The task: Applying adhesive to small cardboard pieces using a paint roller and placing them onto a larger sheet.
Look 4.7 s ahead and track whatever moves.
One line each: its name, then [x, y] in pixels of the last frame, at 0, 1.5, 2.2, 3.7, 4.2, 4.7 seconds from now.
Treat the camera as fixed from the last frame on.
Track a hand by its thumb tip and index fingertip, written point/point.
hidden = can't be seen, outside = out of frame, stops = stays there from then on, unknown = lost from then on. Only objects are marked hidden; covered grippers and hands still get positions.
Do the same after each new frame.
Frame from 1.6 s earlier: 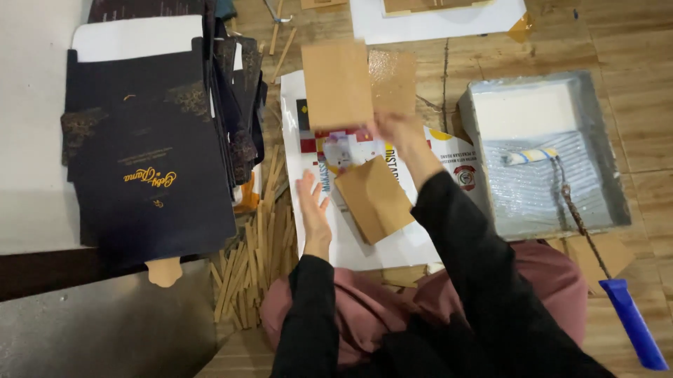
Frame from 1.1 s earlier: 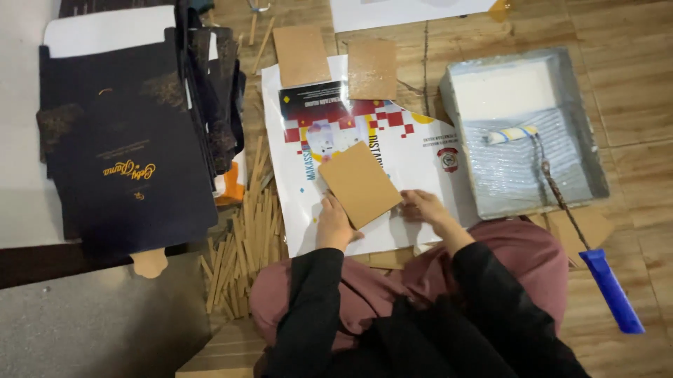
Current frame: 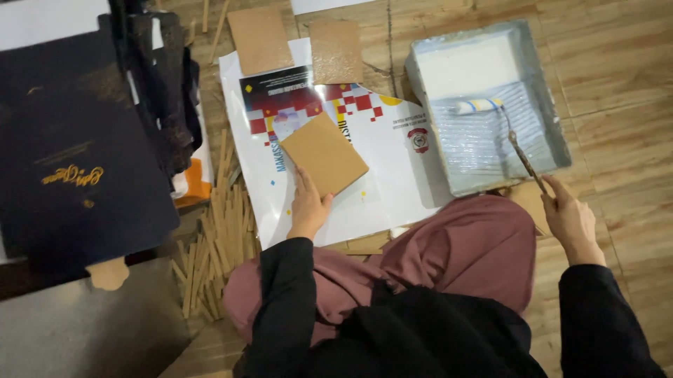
paint roller with blue handle: [531, 171] [404, 188] [412, 190] [415, 217] [388, 198] [442, 213]
left hand: [329, 197]/[299, 170] [331, 199]/[327, 201] [328, 198]/[294, 179] [251, 185]/[227, 187] [249, 184]/[229, 188] [292, 179]/[270, 165]
right hand: [545, 199]/[546, 179] [440, 214]/[411, 187] [449, 216]/[418, 189] [455, 246]/[421, 219] [425, 220]/[391, 196] [488, 248]/[456, 214]

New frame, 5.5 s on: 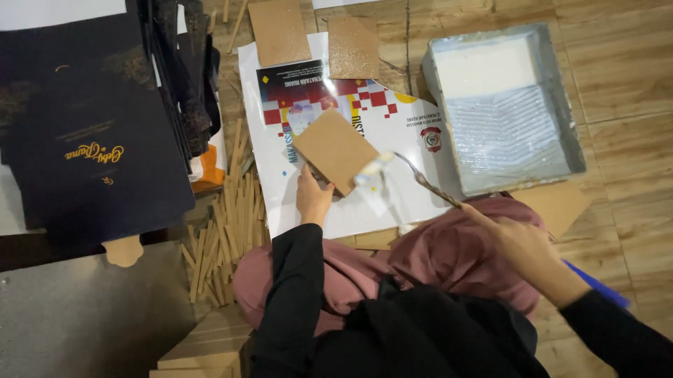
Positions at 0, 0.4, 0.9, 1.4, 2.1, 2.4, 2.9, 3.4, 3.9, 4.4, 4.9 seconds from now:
paint roller with blue handle: [457, 204] [548, 169] [534, 172] stops
brown cardboard piece: [353, 47] [353, 47] [353, 47] [353, 47] [353, 47] [353, 47] [351, 52] [335, 34] stops
brown cardboard piece: [336, 150] [338, 152] [335, 150] [332, 149] [329, 140] [300, 120] [292, 113] [298, 116] [316, 116] [389, 17] [395, 31]
left hand: [331, 187]/[309, 164] [328, 185]/[310, 163] [327, 179]/[311, 169] [326, 174]/[312, 167] [307, 167]/[305, 159] [287, 157]/[285, 151] [284, 152]/[282, 144] [289, 153]/[287, 145] [296, 153]/[294, 144] [289, 150]/[294, 142] [310, 164]/[311, 158]
right hand: [493, 234]/[469, 202] [576, 194]/[574, 177] [488, 150]/[482, 137] [373, 158]/[377, 154] [373, 159]/[371, 158] [368, 118]/[359, 115] [379, 75]/[377, 83] [349, 99]/[346, 106] [365, 140]/[362, 139] [422, 63]/[409, 66] [534, 155]/[550, 141]

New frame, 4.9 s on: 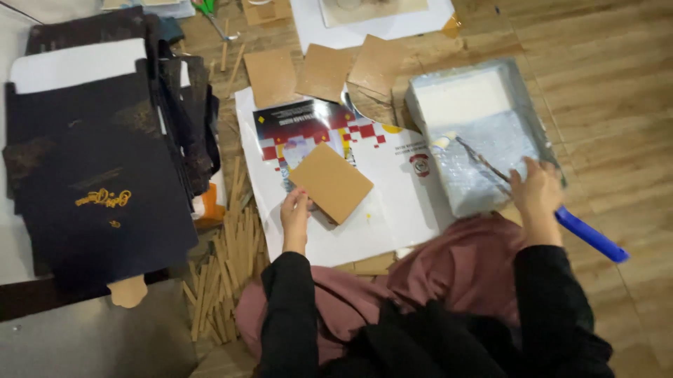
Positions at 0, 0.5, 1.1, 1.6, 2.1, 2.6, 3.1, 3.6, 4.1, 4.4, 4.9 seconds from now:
paint roller with blue handle: [519, 189] [520, 195] [528, 174] [528, 185] [544, 220] [429, 211] [416, 211] [413, 210] [413, 218] [372, 199] [378, 207]
left hand: [304, 196]/[304, 189] [331, 229]/[326, 233] [332, 226]/[324, 231] [331, 222]/[324, 228] [330, 218]/[325, 225] [329, 222]/[328, 227] [332, 220]/[315, 217] [334, 221]/[302, 205] [332, 221]/[303, 200] [331, 221]/[309, 198] [332, 221]/[313, 201]
right hand: [513, 173]/[525, 159] [536, 212]/[532, 213] [544, 207]/[533, 177] [546, 218]/[532, 187] [573, 251]/[554, 218] [460, 241]/[436, 212] [444, 234]/[419, 213] [438, 227]/[404, 203] [439, 240]/[409, 215] [393, 220]/[368, 193] [402, 233]/[375, 204]

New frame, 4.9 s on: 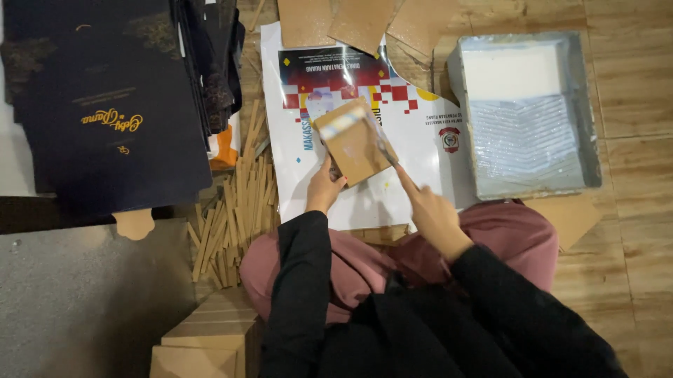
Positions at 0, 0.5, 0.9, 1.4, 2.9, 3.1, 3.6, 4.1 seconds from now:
paint roller with blue handle: [401, 171] [404, 184] [425, 212] [448, 196] [421, 167] [461, 217] [404, 177] [443, 216]
left hand: [347, 179]/[330, 154] [276, 149]/[280, 149] [259, 146]/[277, 145] [337, 163]/[327, 160] [336, 167]/[331, 165] [336, 168]/[333, 165] [273, 148]/[285, 145] [269, 147]/[286, 143]
right hand: [421, 202]/[399, 167] [428, 211]/[402, 178] [453, 241]/[425, 209] [468, 225]/[447, 193] [441, 191]/[417, 158] [480, 280]/[464, 215] [427, 198]/[398, 166] [477, 248]/[445, 211]

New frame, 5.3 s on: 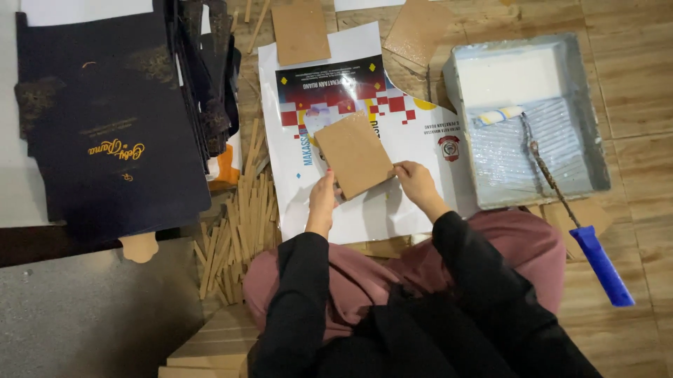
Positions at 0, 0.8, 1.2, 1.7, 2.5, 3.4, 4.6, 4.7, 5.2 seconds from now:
paint roller with blue handle: [550, 181] [550, 181] [550, 181] [550, 181] [555, 198] [427, 218] [409, 195] [424, 217] [394, 197]
brown cardboard piece: [354, 155] [359, 133] [376, 38] [359, 49] stops
left hand: [331, 166]/[330, 174] [322, 162]/[330, 163] [316, 159]/[326, 154] [321, 160]/[327, 155] [338, 188]/[340, 184] [346, 194]/[326, 181] [345, 196]/[330, 184] [345, 195]/[329, 184] [338, 194]/[329, 185]
right hand: [397, 169]/[393, 166] [404, 159]/[403, 156] [413, 76]/[414, 72] [499, 108]/[496, 95] [564, 220]/[563, 205] [448, 254]/[427, 216] [434, 225]/[409, 190] [451, 251]/[425, 216] [420, 226]/[395, 193]

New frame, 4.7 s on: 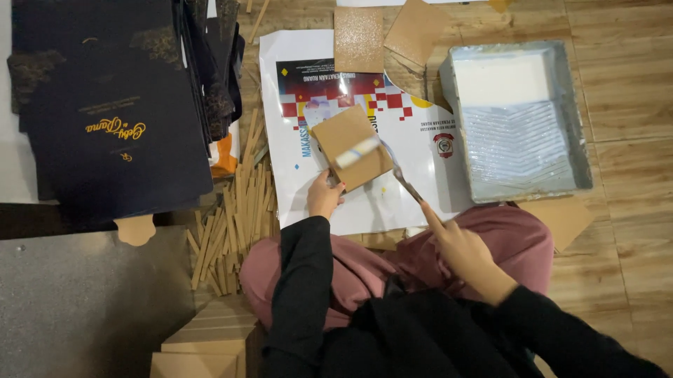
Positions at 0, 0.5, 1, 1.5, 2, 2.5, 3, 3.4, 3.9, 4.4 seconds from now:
paint roller with blue handle: [424, 204] [395, 183] [411, 205] [460, 232] [445, 226] [434, 204] [431, 199] [408, 164] [404, 157] [387, 168]
left hand: [343, 184]/[327, 173] [335, 183]/[326, 175] [282, 165]/[287, 166] [319, 173]/[322, 169] [336, 177]/[331, 177] [340, 178]/[328, 170] [338, 178]/[328, 170] [338, 178]/[327, 171] [337, 178]/[327, 173] [340, 177]/[331, 175]
right hand: [447, 239]/[423, 203] [417, 213]/[395, 180] [438, 237]/[412, 203] [488, 280]/[469, 234] [471, 264]/[448, 229] [457, 241]/[434, 206] [455, 236]/[432, 200] [430, 195]/[408, 163] [425, 183]/[404, 153] [408, 193]/[386, 165]

